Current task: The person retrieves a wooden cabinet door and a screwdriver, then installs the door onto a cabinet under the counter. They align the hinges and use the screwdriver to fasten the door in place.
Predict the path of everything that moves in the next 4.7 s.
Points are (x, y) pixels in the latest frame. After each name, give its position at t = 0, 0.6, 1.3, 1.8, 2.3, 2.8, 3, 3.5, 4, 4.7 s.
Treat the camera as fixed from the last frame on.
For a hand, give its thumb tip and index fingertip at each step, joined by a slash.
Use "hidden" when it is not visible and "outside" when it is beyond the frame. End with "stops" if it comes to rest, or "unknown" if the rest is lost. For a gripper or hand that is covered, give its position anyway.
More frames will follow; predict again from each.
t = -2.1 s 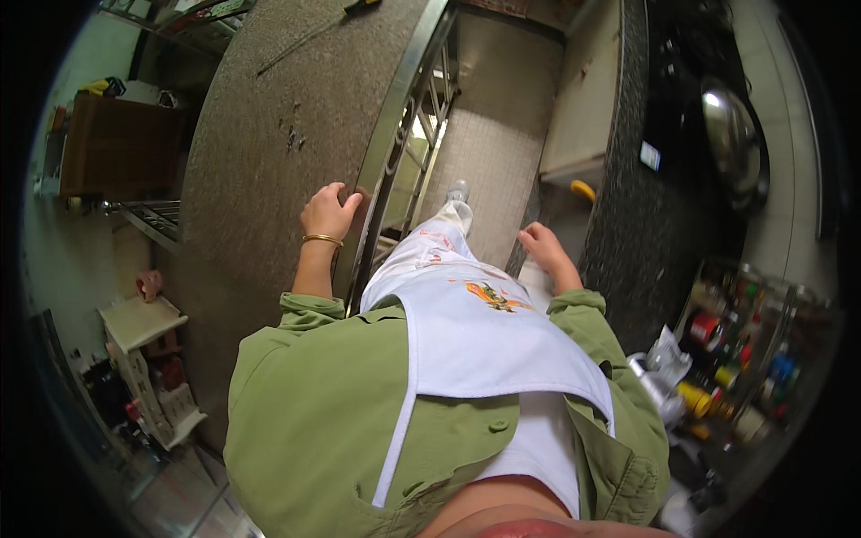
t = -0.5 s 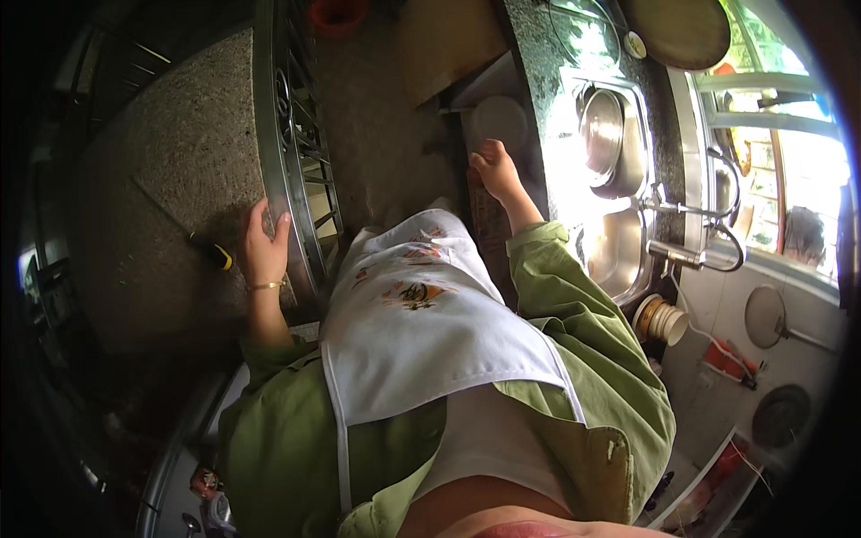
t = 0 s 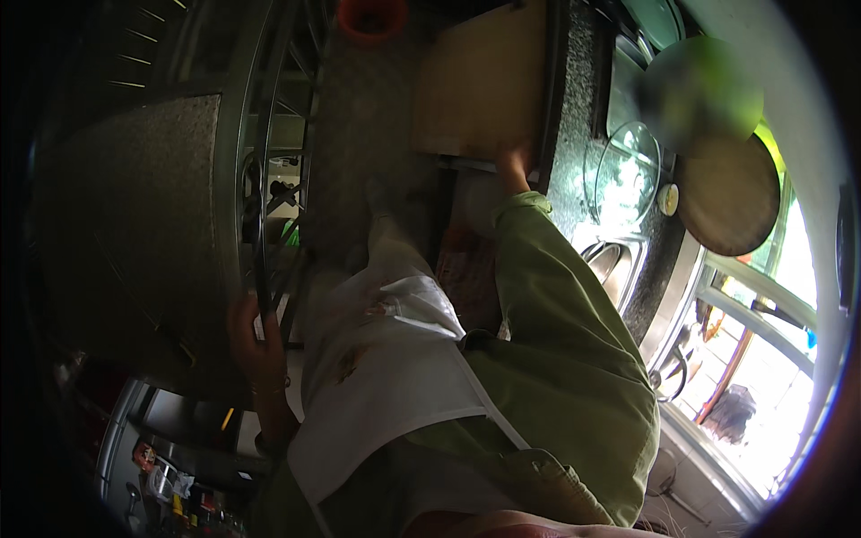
wooden cabinet door with hinges: (482, 87) (470, 79) (432, 113) (383, 169) (382, 187) (380, 189) (379, 194) (381, 195) (365, 200) (375, 211)
left hand: (268, 316)/(255, 300) (291, 263)/(280, 242) (312, 266)/(300, 245) (339, 202)/(323, 170) (335, 145)/(339, 127) (324, 166)/(291, 141) (310, 167)/(290, 140) (307, 160)/(311, 166) (351, 224)/(323, 194) (319, 196)/(320, 190)
right hand: (496, 138)/(511, 133) (489, 102)/(506, 98) (478, 133)/(486, 128) (451, 198)/(457, 184) (445, 221)/(450, 219) (448, 238)/(456, 235) (448, 244)/(457, 240) (454, 243)/(457, 234) (437, 223)/(448, 223) (437, 220)/(445, 217)

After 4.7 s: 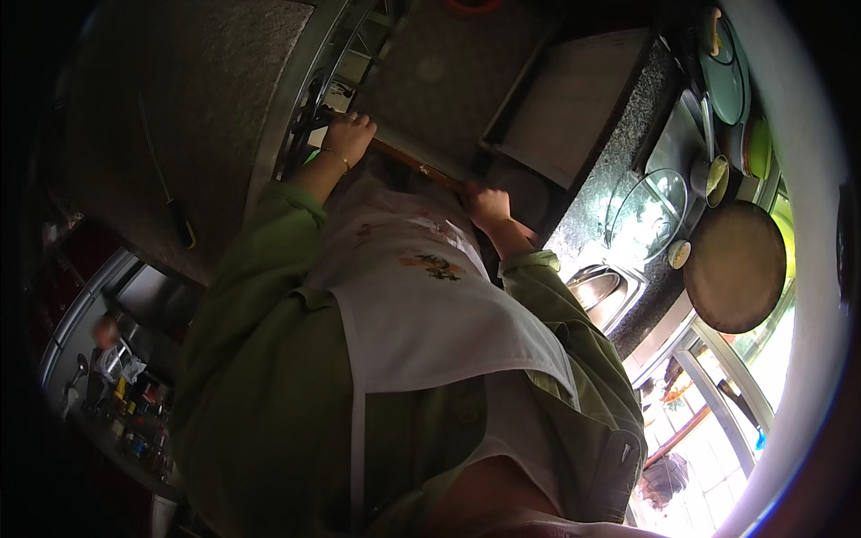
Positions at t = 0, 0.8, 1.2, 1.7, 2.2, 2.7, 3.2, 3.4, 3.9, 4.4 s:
wooden cabinet door with hinges: (408, 164) (428, 179) (433, 164) (429, 145) (439, 88) (422, 87) (444, 128) (457, 135) (466, 131) (434, 131)
left hand: (363, 132)/(365, 127) (344, 195)/(346, 186) (352, 163)/(354, 157) (352, 171)/(352, 164) (416, 135)/(411, 130) (402, 176)/(400, 166) (371, 208)/(362, 200) (345, 218)/(338, 209) (318, 228)/(314, 221) (309, 224)/(306, 217)
right hand: (463, 192)/(470, 192) (455, 201)/(456, 191) (464, 170)/(462, 169) (463, 139)/(465, 133) (476, 66)/(484, 76) (404, 136)/(425, 135) (459, 155)/(477, 152) (493, 168)/(505, 164) (508, 169)/(515, 162) (457, 148)/(467, 150)

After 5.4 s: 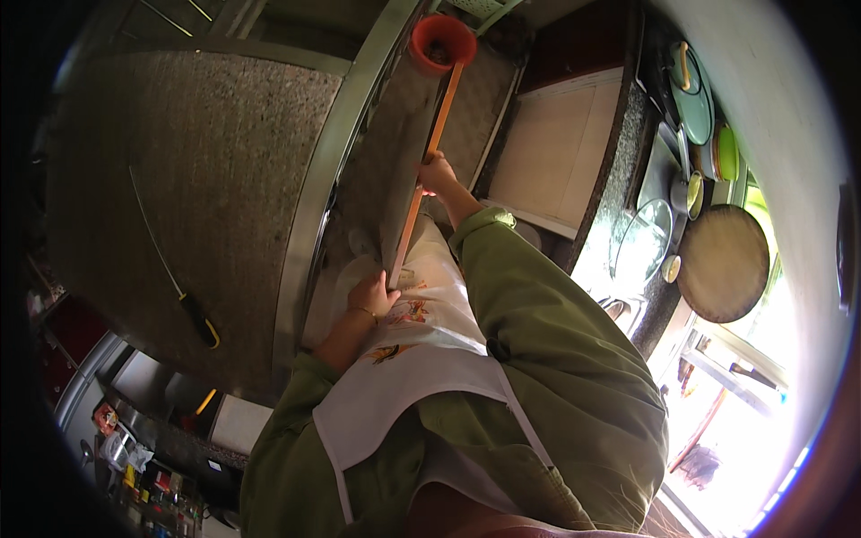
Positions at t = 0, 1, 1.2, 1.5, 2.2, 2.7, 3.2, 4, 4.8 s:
wooden cabinet door with hinges: (417, 164) (427, 71) (422, 54) (412, 60) (423, 53) (433, 64) (439, 65) (439, 61) (419, 51)
left hand: (398, 294)/(382, 272) (410, 159)/(395, 142) (410, 123)/(389, 102) (425, 108)/(415, 81) (260, 148)/(239, 145) (253, 154)/(238, 159) unknown
right hand: (412, 167)/(427, 162) (428, 45)/(440, 43) (430, 18)/(438, 15) (424, 12)/(425, 13) (474, 19)/(462, 27) (488, 25)/(476, 33) (489, 24)/(479, 33) (489, 29)/(479, 39) (461, 22)/(447, 23)

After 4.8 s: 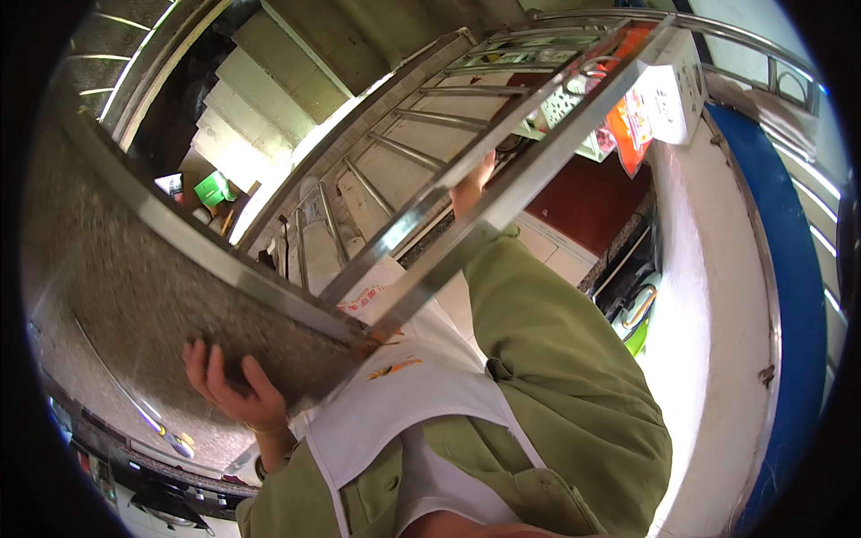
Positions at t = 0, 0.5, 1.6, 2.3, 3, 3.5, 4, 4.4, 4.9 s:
wooden cabinet door with hinges: (424, 155) (425, 181) (307, 326) (264, 369) (233, 384) (247, 367) (245, 382) (245, 381) (238, 388)
left hand: (238, 361)/(210, 346) (251, 427)/(217, 427) (246, 478)/(237, 478) (255, 403)/(243, 396) (245, 394)/(234, 389) (215, 391)/(194, 386) (239, 398)/(214, 382) (225, 393)/(214, 380) (194, 381)/(183, 371)
right hand: (486, 148)/(471, 138) (430, 174)/(430, 172) (304, 340)/(310, 328) (255, 369)/(257, 367) (270, 399)/(252, 387) (284, 387)/(272, 373) (283, 385)/(273, 374) (285, 383)/(273, 371) (278, 389)/(265, 375)

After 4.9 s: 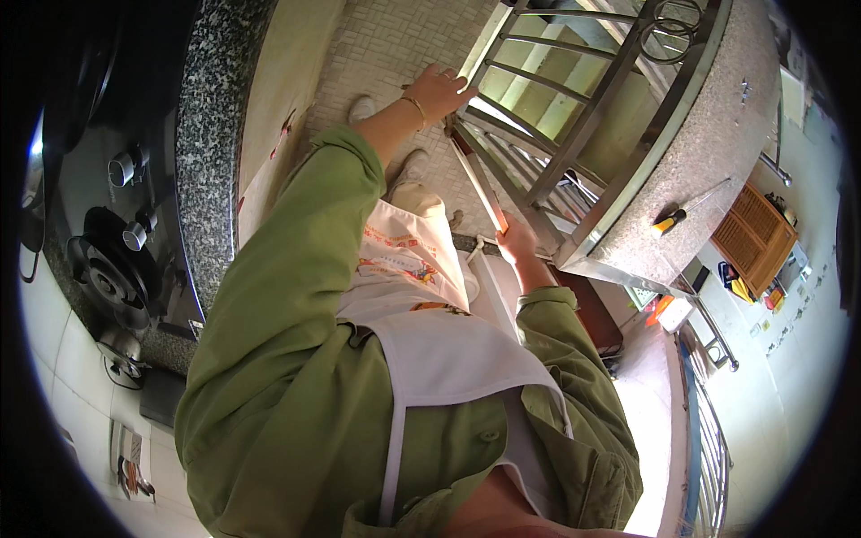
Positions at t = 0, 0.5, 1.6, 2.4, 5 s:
wooden cabinet door with hinges: (478, 182) (462, 177) outside outside outside
left hand: (444, 102)/(472, 89) (382, 118)/(387, 105) (348, 59)/(351, 52) outside unknown
right hand: (495, 230)/(498, 209) (473, 232)/(480, 218) outside outside unknown

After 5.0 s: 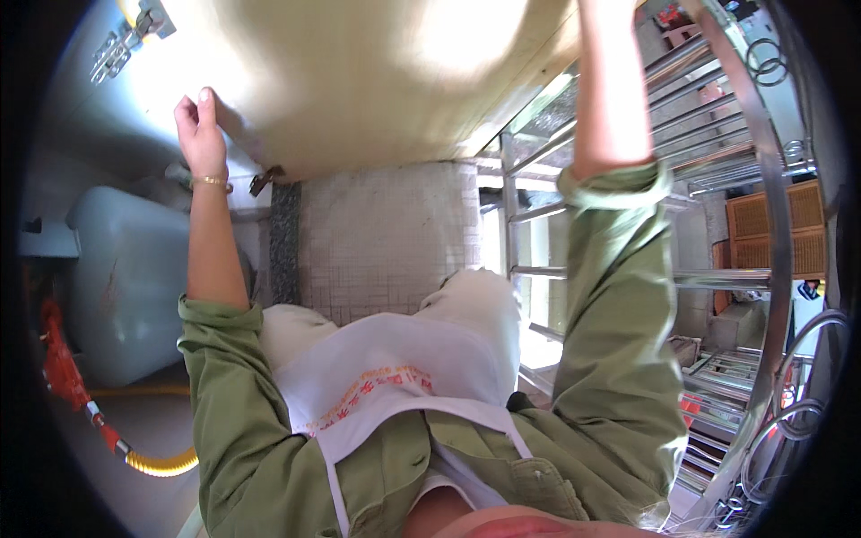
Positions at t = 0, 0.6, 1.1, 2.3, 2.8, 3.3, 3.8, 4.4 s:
wooden cabinet door with hinges: (390, 74) (417, 16) (397, 5) (360, 18) (387, 19) (391, 16) (384, 16) (378, 20)
left hand: (207, 92)/(201, 94) (227, 98)/(223, 97) (125, 86)/(117, 88) (125, 40)/(125, 36) (148, 39)/(168, 33) (166, 21)/(162, 33) (163, 23)/(157, 41) (158, 24)/(155, 43)

